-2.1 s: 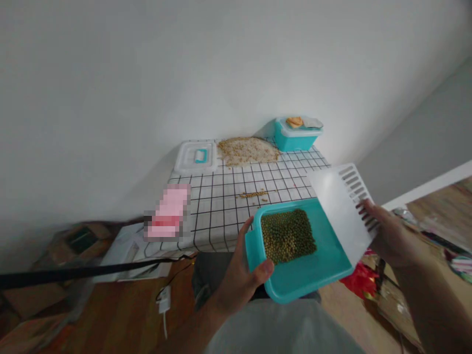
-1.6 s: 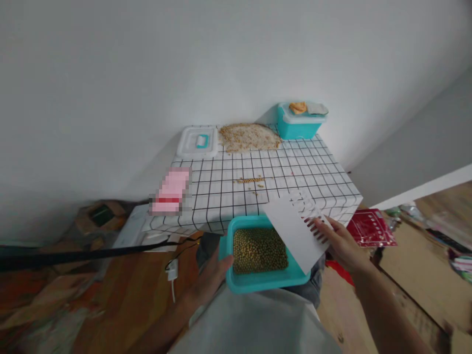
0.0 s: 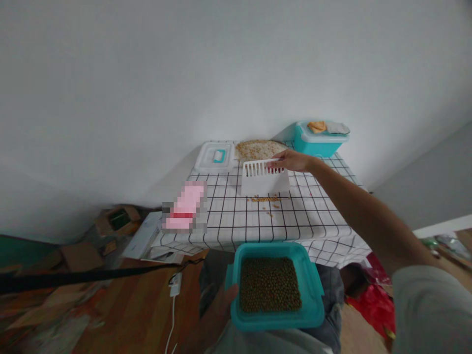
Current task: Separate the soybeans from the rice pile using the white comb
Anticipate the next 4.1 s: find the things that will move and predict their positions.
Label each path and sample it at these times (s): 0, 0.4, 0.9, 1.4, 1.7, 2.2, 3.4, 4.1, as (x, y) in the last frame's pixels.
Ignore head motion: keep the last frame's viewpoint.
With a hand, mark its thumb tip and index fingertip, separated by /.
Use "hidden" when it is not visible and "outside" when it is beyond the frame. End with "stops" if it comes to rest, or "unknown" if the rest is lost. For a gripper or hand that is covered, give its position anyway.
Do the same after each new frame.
white slotted comb: (265, 178) (264, 179) (266, 182) (261, 179) (266, 170) (275, 197) (266, 220) (267, 221)
open teal container with beans: (274, 286) (275, 284) (277, 286) (267, 281) (266, 281) (272, 282) (270, 278) (266, 279)
left hand: (238, 282)/(251, 273) (239, 279)/(252, 268) (241, 281)/(252, 268) (230, 276)/(243, 268) (228, 276)/(240, 275) (236, 276)/(244, 268) stops
right hand: (268, 165)/(268, 169) (267, 167)/(265, 170) (268, 170)/(264, 171) (264, 167)/(264, 172) (274, 165)/(274, 171) (284, 202)/(280, 196) (282, 231)/(270, 221) (282, 229)/(271, 220)

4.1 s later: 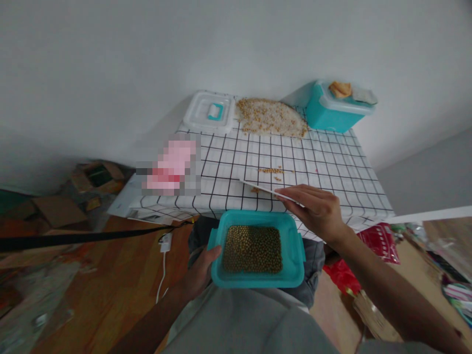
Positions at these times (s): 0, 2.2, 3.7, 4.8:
white slotted comb: (270, 193) (299, 171) (326, 165) (292, 198)
open teal container with beans: (257, 250) (250, 241) (257, 240) (260, 240)
left hand: (222, 246)/(235, 238) (218, 232)/(229, 229) (224, 232)/(234, 231) (227, 231)/(236, 229)
right hand: (285, 204)/(276, 193) (312, 177)/(309, 170) (335, 168)/(333, 163) (310, 217)/(304, 202)

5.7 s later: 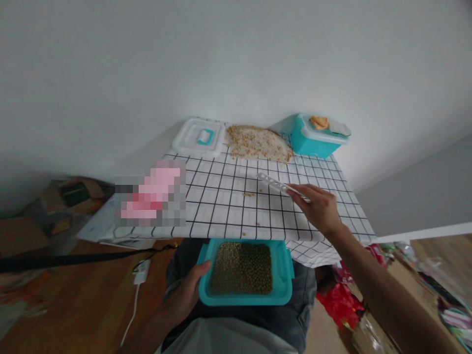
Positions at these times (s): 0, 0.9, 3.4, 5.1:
white slotted comb: (282, 188) (261, 253) (398, 246) (361, 174)
open teal container with beans: (246, 270) (242, 277) (302, 234) (327, 162)
left hand: (209, 261)/(222, 260) (208, 262)/(222, 261) (264, 224)/(267, 206) (311, 153)/(310, 156)
right hand: (292, 196)/(286, 188) (281, 279)/(269, 269) (467, 236)/(444, 227) (380, 173)/(375, 171)

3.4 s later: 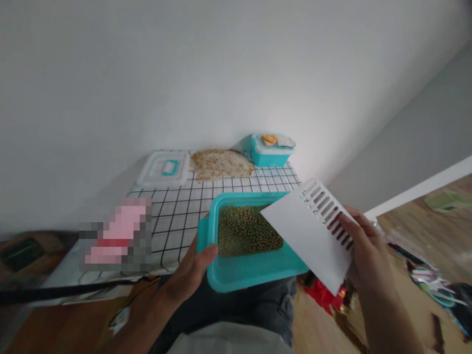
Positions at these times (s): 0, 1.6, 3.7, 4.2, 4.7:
white slotted comb: (313, 231) (308, 176) (241, 154) hidden hidden
open teal container with beans: (254, 239) (278, 171) stops
left hand: (216, 239)/(226, 223) (261, 168)/(265, 170) (184, 168)/(181, 165) stops
right hand: (342, 215)/(337, 211) (320, 173)/(316, 172) (234, 156)/(237, 150) unknown

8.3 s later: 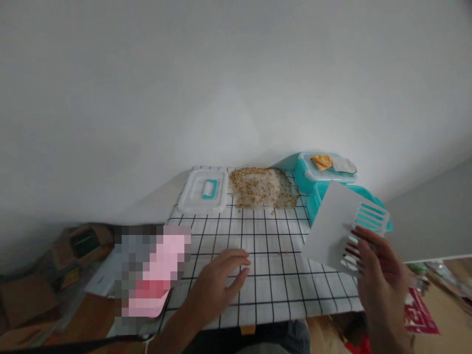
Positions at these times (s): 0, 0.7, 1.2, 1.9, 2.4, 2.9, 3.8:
white slotted comb: hidden (338, 212) (349, 230) (361, 239) (351, 235) (346, 236) (350, 240)
left hand: (245, 273)/(252, 267) (240, 254)/(246, 241) (243, 257)/(246, 242) stops

